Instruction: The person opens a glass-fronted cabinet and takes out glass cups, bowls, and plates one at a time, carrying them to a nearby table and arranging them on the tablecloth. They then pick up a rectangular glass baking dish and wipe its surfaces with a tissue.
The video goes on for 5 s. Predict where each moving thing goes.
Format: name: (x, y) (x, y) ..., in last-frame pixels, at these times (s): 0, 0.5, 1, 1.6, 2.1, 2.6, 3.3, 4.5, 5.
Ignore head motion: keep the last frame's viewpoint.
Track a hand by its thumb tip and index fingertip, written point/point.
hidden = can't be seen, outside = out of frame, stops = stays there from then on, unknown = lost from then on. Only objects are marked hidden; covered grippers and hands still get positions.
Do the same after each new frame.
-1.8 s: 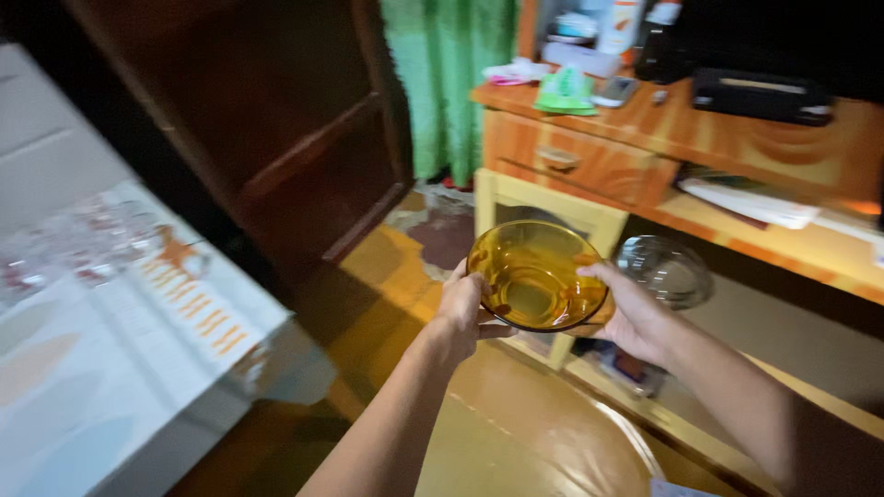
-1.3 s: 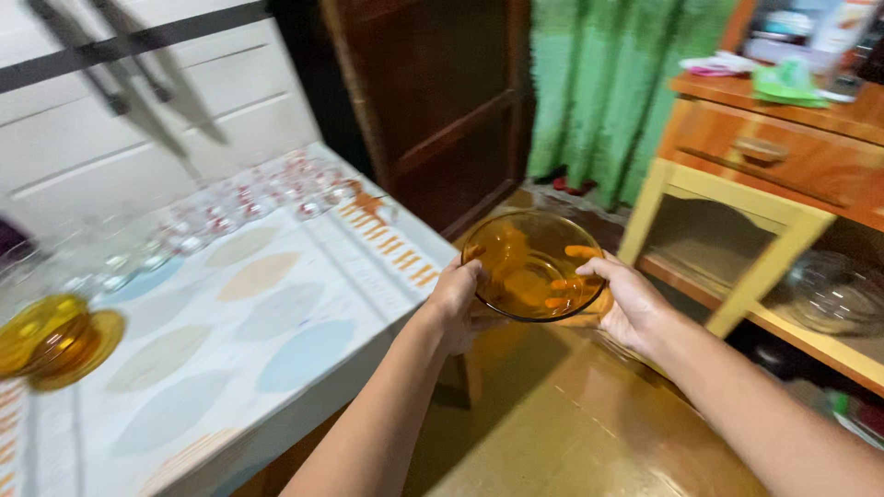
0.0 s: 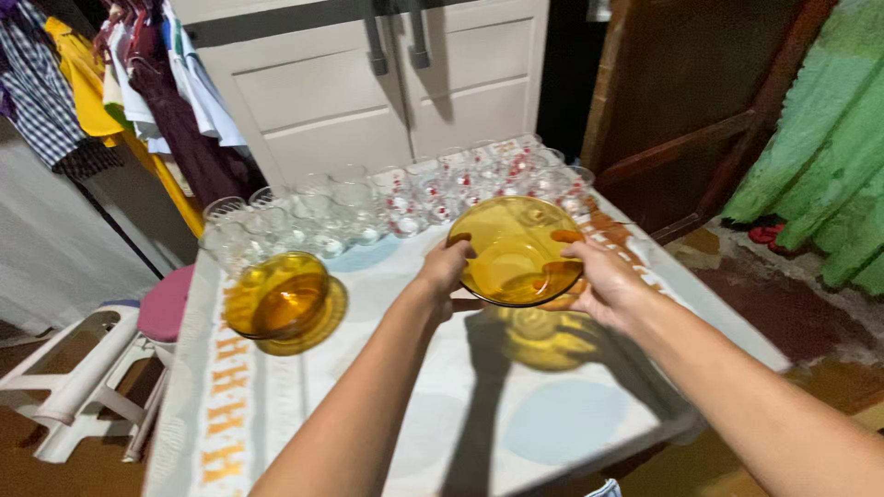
amber glass bowl: (517, 251) (327, 257) (286, 281) (292, 290) (278, 292) stops
left hand: (473, 254)/(470, 236) (298, 253)/(305, 247) (262, 280)/(260, 274) (261, 292)/(261, 284) (306, 252)/(286, 235) (565, 240)/(578, 247) outside outside outside
right hand: (569, 251)/(556, 236) (380, 260)/(381, 246) (341, 281)/(343, 259) (343, 290)/(350, 266) (373, 230)/(382, 217) (682, 308)/(675, 292) unknown

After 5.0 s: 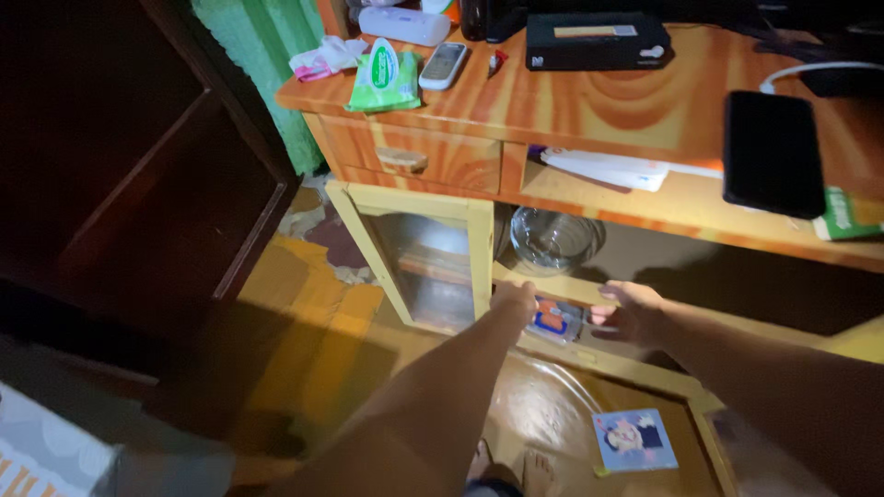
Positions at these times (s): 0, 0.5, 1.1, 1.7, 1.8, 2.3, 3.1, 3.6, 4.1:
clear round glass mixing bowl: (555, 236) (555, 236) (561, 231) (586, 317) (579, 331) (506, 299) (155, 406) outside outside
left hand: (531, 281)/(526, 292) (535, 267)/(536, 277) (525, 270)/(525, 275) (534, 293)/(528, 305) (533, 299)/(523, 310) (443, 291)/(442, 273) (49, 445)/(59, 394) outside outside
right hand: (605, 289)/(603, 296) (583, 268)/(581, 282) (550, 248)/(537, 248) (608, 362)/(599, 357) (610, 373)/(600, 367) (556, 328)/(550, 306) (210, 401)/(219, 372) outside outside

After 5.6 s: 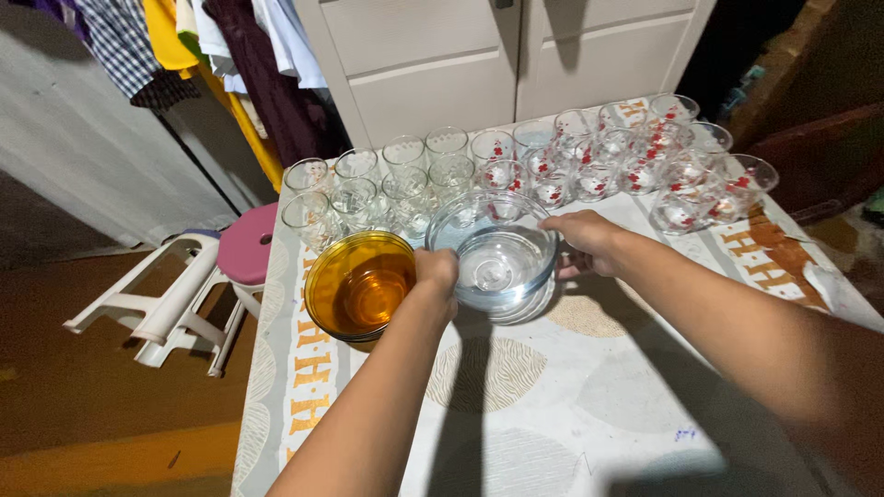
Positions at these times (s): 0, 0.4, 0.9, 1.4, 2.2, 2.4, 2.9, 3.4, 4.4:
left hand: (452, 253)/(429, 248) (551, 210)/(527, 193) outside unknown
right hand: (548, 226)/(540, 231) (690, 211)/(675, 212) outside unknown

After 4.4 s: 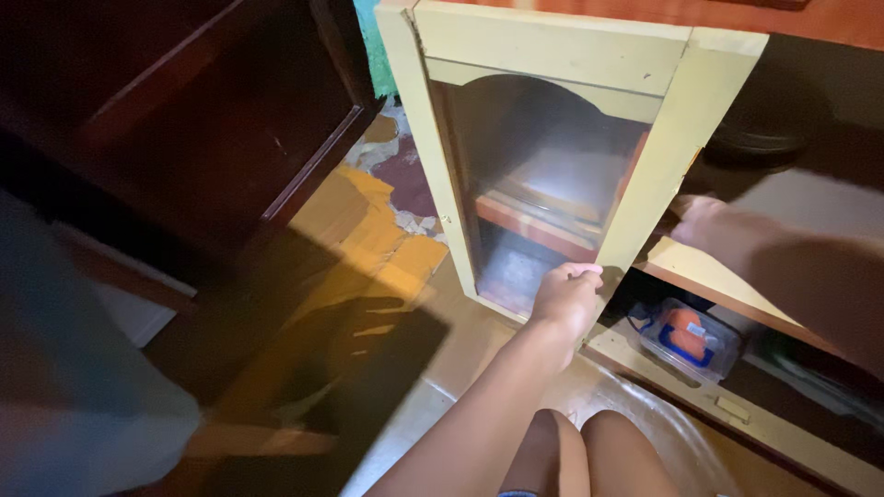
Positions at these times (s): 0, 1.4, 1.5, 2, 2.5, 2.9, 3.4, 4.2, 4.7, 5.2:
rectangular glass baking dish: (587, 193) outside outside (837, 430) (482, 284) outside outside outside outside outside
left hand: (594, 275)/(599, 268) (735, 373)/(719, 378) (722, 387)/(709, 397) (563, 267)/(554, 283) (210, 297)/(231, 279) outside outside outside outside outside
right hand: (674, 187)/(670, 185) outside outside outside (850, 305)/(723, 249) (211, 160)/(276, 172) outside outside (17, 286)/(21, 270) (59, 266)/(67, 255)

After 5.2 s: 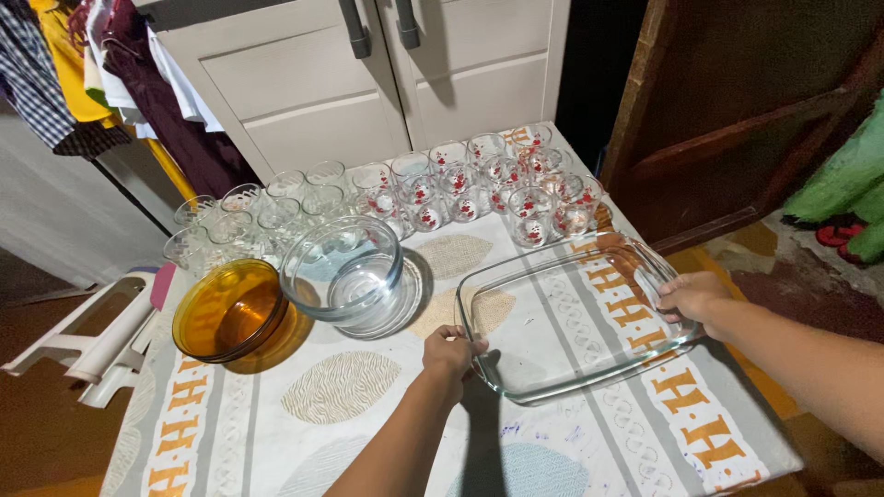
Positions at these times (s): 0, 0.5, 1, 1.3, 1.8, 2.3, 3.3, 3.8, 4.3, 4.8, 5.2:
rectangular glass baking dish: (576, 318) (571, 340) (571, 340) (571, 340) hidden hidden hidden hidden hidden hidden hidden
left hand: (484, 343)/(469, 339) (541, 296)/(522, 275) outside outside unknown
right hand: (658, 305)/(657, 295) (750, 287)/(754, 275) outside outside unknown

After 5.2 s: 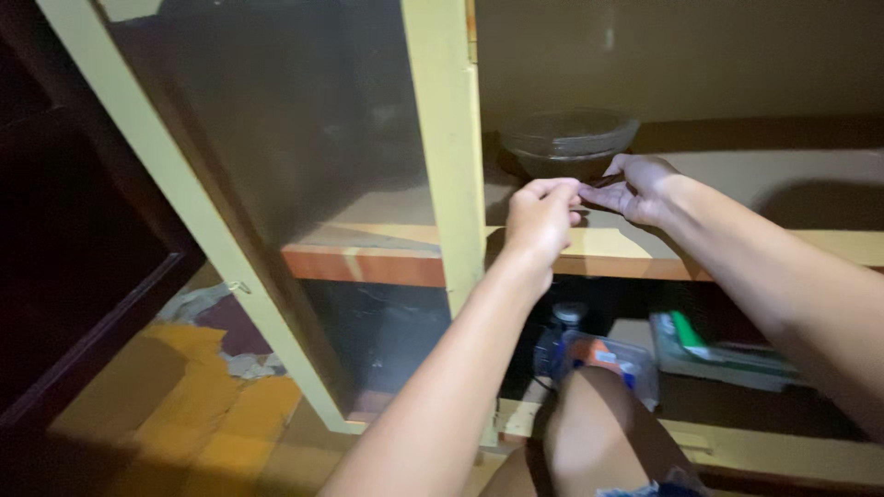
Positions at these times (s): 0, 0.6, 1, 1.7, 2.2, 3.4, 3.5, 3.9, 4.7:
stack of frosted glass bowls and amber plate: (569, 146) (670, 172) (731, 169) (772, 172) (772, 172) (772, 172) (772, 172) (772, 172) (783, 156)
scalloped clear glass bowl: hidden hidden hidden hidden hidden (540, 176) (544, 178) (560, 178) (558, 171)
left hand: (573, 184)/(577, 187) (608, 186)/(607, 178) (619, 201)/(626, 197) (605, 204)/(613, 214) (568, 221)/(586, 226) (557, 183)/(581, 192) (555, 176)/(580, 184) (560, 184)/(554, 193) (548, 189)/(537, 175)
right hand: (606, 164)/(589, 170) (735, 179)/(725, 196) (805, 179)/(793, 183) (584, 112)/(578, 127) (446, 160)/(442, 153) (590, 183)/(600, 175) (601, 184)/(611, 176) (775, 147)/(759, 155) (806, 191)/(778, 205)

